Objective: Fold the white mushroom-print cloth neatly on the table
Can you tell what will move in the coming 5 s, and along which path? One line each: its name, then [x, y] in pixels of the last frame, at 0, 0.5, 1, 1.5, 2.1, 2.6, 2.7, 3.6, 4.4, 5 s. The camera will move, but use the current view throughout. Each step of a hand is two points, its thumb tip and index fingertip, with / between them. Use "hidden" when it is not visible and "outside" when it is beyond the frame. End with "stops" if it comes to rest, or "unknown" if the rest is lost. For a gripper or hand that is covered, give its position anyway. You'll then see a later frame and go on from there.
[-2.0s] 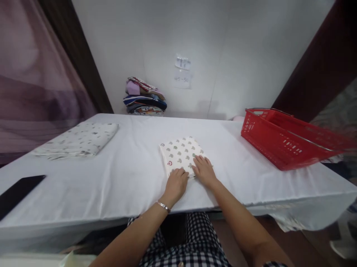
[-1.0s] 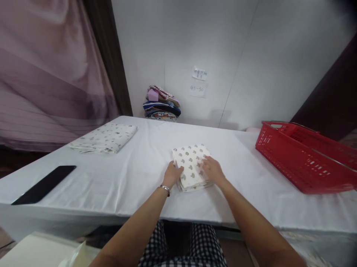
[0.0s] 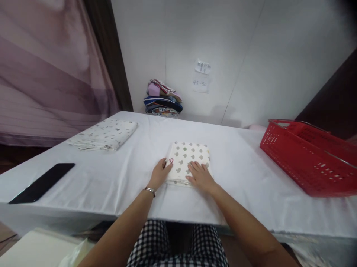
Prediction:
left hand: [172, 164]/[168, 158] [171, 176]/[172, 172] [176, 180]/[179, 175] [177, 178]/[179, 176] [178, 177]/[179, 175] [183, 177]/[185, 176] stops
right hand: [187, 176]/[187, 165] [194, 184]/[189, 175] [191, 182]/[188, 176] [192, 181]/[189, 176] [193, 178]/[190, 176] [193, 178]/[190, 178] [193, 178]/[190, 177] [197, 180]/[190, 178] [194, 182]/[191, 183] [193, 182]/[190, 182]

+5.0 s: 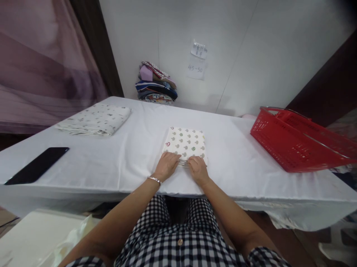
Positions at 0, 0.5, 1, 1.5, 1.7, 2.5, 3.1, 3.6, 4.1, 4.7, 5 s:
folded white mushroom-print cloth: [185, 145] [185, 147] [185, 147] [186, 147] [184, 147] [185, 150] [187, 151] [187, 152] [176, 143] stops
left hand: [178, 161]/[181, 158] [177, 161]/[178, 162] [164, 159]/[166, 160] [168, 148]/[163, 144] [168, 148]/[164, 145] [183, 154]/[181, 146] [181, 155]/[179, 148] [174, 148]/[172, 149] [163, 140]/[153, 137] [160, 147]/[155, 143] [159, 149]/[156, 144]
right hand: [189, 163]/[186, 163] [198, 165]/[194, 163] [199, 166]/[196, 164] [176, 170]/[176, 157] [184, 165]/[182, 157] [184, 134]/[187, 126] [189, 138]/[191, 134] [202, 158]/[210, 151] [191, 148]/[197, 141] [160, 132]/[161, 124] [162, 131]/[161, 129]

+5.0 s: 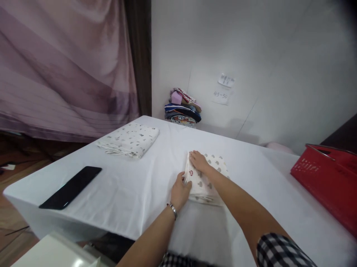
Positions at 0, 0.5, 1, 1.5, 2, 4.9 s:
folded white mushroom-print cloth: [206, 178] [203, 178] [211, 173] [199, 154] [196, 172] [193, 170]
left hand: [189, 182]/[185, 173] [189, 183]/[184, 172] [191, 177]/[192, 172] [181, 173]/[189, 167] [177, 194]/[184, 184] [173, 158]/[169, 161]

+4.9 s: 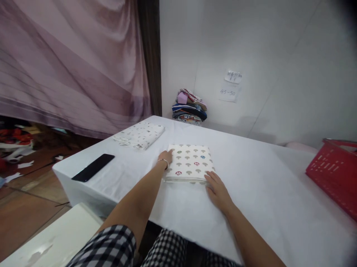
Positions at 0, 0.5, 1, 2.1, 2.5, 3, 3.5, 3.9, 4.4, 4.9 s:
folded white mushroom-print cloth: [189, 162] [190, 162] [189, 162] [191, 164] [196, 172] [198, 171] stops
right hand: [210, 187]/[204, 176] [210, 187]/[205, 175] [209, 186]/[205, 175] [216, 178]/[215, 172] [232, 179]/[229, 172] [188, 205]/[186, 190] [186, 197]/[186, 191] [187, 198]/[183, 191] [184, 203]/[180, 193] [186, 204]/[180, 193]

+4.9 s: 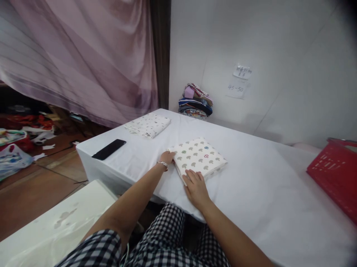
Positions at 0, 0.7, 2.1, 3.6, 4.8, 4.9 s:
right hand: [186, 185]/[182, 176] [187, 185]/[182, 178] [208, 182]/[199, 177] [197, 178]/[194, 170] [197, 176]/[198, 165] [198, 168]/[198, 163]

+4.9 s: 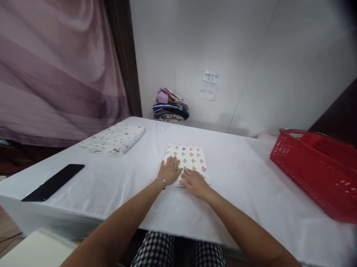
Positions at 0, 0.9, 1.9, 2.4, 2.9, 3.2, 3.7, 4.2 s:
folded white mushroom-print cloth: [186, 164] [184, 167] [184, 166] [186, 164] [182, 167] [176, 167] [175, 167] [175, 172]
left hand: [181, 168]/[180, 161] [183, 153]/[180, 148] [177, 153]/[171, 148] [176, 153]/[171, 147] unknown
right hand: [181, 180]/[180, 173] [185, 155]/[190, 150] [180, 152]/[183, 147] [196, 178]/[198, 170] [193, 191]/[197, 176] [181, 216]/[176, 201] [206, 165]/[205, 154] [207, 184]/[206, 173]

